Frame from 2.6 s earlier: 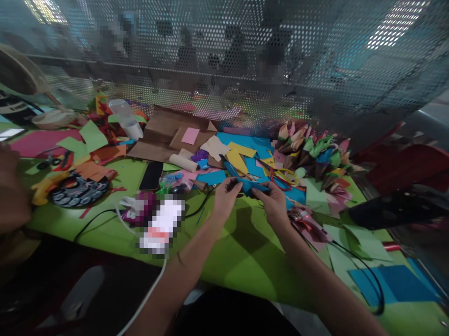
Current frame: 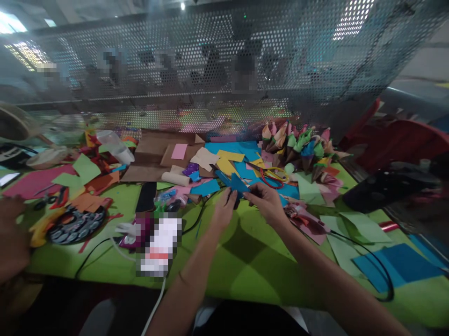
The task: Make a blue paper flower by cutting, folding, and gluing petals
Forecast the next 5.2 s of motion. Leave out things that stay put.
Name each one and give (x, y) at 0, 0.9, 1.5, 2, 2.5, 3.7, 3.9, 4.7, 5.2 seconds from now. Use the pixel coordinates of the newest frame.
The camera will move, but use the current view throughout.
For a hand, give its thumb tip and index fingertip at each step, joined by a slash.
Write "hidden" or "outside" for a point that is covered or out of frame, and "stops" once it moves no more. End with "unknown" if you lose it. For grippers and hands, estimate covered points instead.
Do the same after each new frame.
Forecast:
folded blue paper petal: (239, 185) (246, 191) (249, 188) (244, 193) (232, 184) stops
red-handled scissors: (263, 175) (263, 175) (263, 175) (263, 175) (262, 171) (256, 204) stops
right hand: (241, 192)/(248, 195) (245, 187)/(248, 191) (254, 183)/(256, 185) (245, 188)/(244, 191) (265, 177)/(265, 167) (246, 217)/(244, 206) (246, 217)/(242, 205) (244, 217)/(242, 207) (244, 217)/(242, 212)

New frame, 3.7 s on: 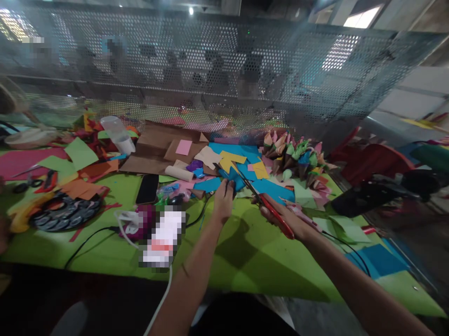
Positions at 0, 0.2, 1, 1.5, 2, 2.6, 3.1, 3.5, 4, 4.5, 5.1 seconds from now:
folded blue paper petal: (236, 181) (235, 181) (238, 182) (237, 181) (237, 181) (244, 185) (240, 183) (238, 183) (246, 192) (248, 196) (229, 229)
red-handled scissors: (264, 200) (262, 200) (262, 200) (262, 201) (261, 201) (263, 202) (272, 187) (268, 169) (269, 176) stops
right hand: (256, 210)/(249, 202) (256, 210)/(248, 202) (254, 210)/(248, 203) (252, 210)/(248, 207) (254, 208)/(253, 208) (253, 207)/(254, 206) (260, 185)/(261, 189) (268, 174)/(266, 165) (245, 186)/(252, 189) (254, 191)/(261, 200) (232, 223)/(231, 221)

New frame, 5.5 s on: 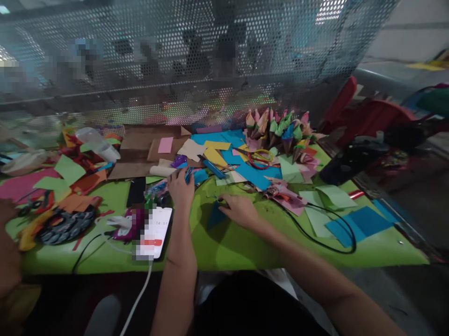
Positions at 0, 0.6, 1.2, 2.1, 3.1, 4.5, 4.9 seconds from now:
folded blue paper petal: (216, 214) (216, 217) (219, 212) (219, 206) (231, 223) (228, 218) (228, 217)
wooden pencil: hidden hidden hidden (223, 198) (236, 217) (239, 226) (240, 223)
left hand: (190, 174)/(187, 167) (196, 174)/(199, 170) (217, 219)/(214, 214) (209, 215)/(216, 209) (222, 233)/(228, 226) (225, 236)/(231, 227) (228, 231)/(232, 228)
right hand: (220, 208)/(219, 202) (229, 179)/(226, 177) (228, 167)/(227, 166) (225, 212)/(210, 196) (237, 221)/(229, 216) (241, 231)/(238, 232) (241, 224)/(241, 228)

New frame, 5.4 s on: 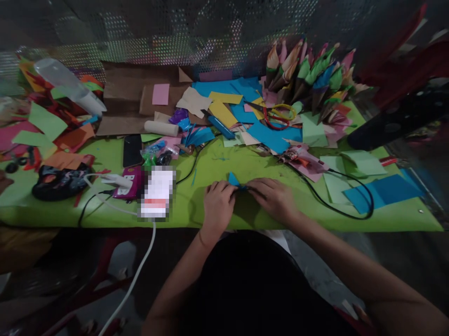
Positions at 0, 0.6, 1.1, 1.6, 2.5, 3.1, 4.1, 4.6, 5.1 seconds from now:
left hand: (233, 192)/(237, 191) (234, 196)/(242, 191) (234, 195)/(241, 191) (233, 203)/(242, 193) (234, 200)/(240, 185) (231, 195)/(236, 185) (231, 189)/(233, 188) (231, 197)/(237, 188) (232, 193)/(236, 183)
right hand: (250, 189)/(244, 188) (251, 190)/(244, 191) (249, 189)/(246, 190) (250, 194)/(247, 197) (251, 192)/(244, 189) (246, 188)/(246, 192) (246, 186)/(243, 188) (244, 183)/(243, 187) (250, 189)/(237, 186)

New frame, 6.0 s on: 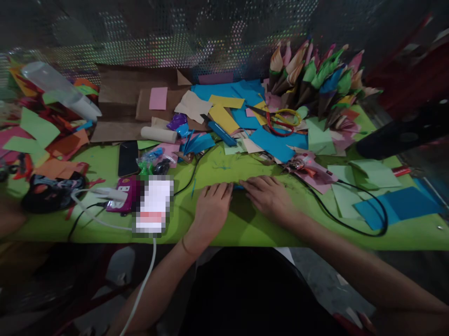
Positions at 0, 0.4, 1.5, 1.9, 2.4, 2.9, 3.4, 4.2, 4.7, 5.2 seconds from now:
wooden pencil: hidden hidden hidden (253, 202) hidden hidden hidden hidden hidden (265, 191)
left hand: (229, 196)/(232, 185) (229, 193)/(232, 181) (229, 188)/(232, 177) (227, 196)/(231, 186) (234, 205)/(238, 193) (235, 199)/(239, 188) (235, 202)/(238, 187) (236, 203)/(238, 187) (235, 201)/(235, 186) (222, 182)/(223, 164)
right hand: (247, 192)/(238, 186) (244, 192)/(236, 185) (243, 185)/(236, 183) (245, 189)/(239, 190) (245, 191)/(239, 190) (249, 199)/(241, 188) (247, 203)/(240, 190) (245, 203)/(239, 189) (245, 200)/(241, 188) (256, 180)/(250, 168)

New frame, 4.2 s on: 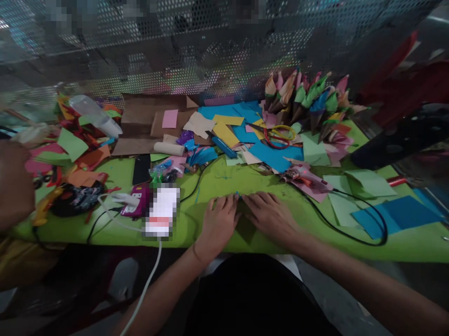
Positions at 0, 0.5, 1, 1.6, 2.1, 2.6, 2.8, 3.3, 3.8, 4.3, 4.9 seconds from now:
folded blue paper petal: (239, 195) (239, 191) (236, 190) (236, 190) (222, 176) stops
wooden pencil: hidden hidden (255, 193) (255, 203) (240, 207) (238, 211) (237, 211) (239, 210) (241, 226) (241, 226) (251, 201)
folded blue paper petal: hidden hidden hidden hidden hidden hidden hidden (189, 152) (208, 176) (232, 204) (232, 202)
left hand: (237, 210)/(240, 195) (237, 208)/(237, 194) (224, 190)/(225, 173) (228, 194)/(238, 185) (211, 172)/(214, 162) (190, 167)/(188, 163) (189, 166)/(188, 163) (181, 160)/(182, 160) (196, 190)/(200, 192) (227, 220)/(237, 217) (233, 214)/(238, 213)
right hand: (246, 210)/(241, 197) (246, 208)/(242, 197) (255, 188)/(250, 177) (251, 204)/(248, 202) (251, 202)/(245, 201) (251, 204)/(243, 202) (251, 204)/(243, 203) (252, 202)/(245, 200) (245, 202)/(233, 192) (241, 214)/(229, 204) (263, 199)/(261, 200)

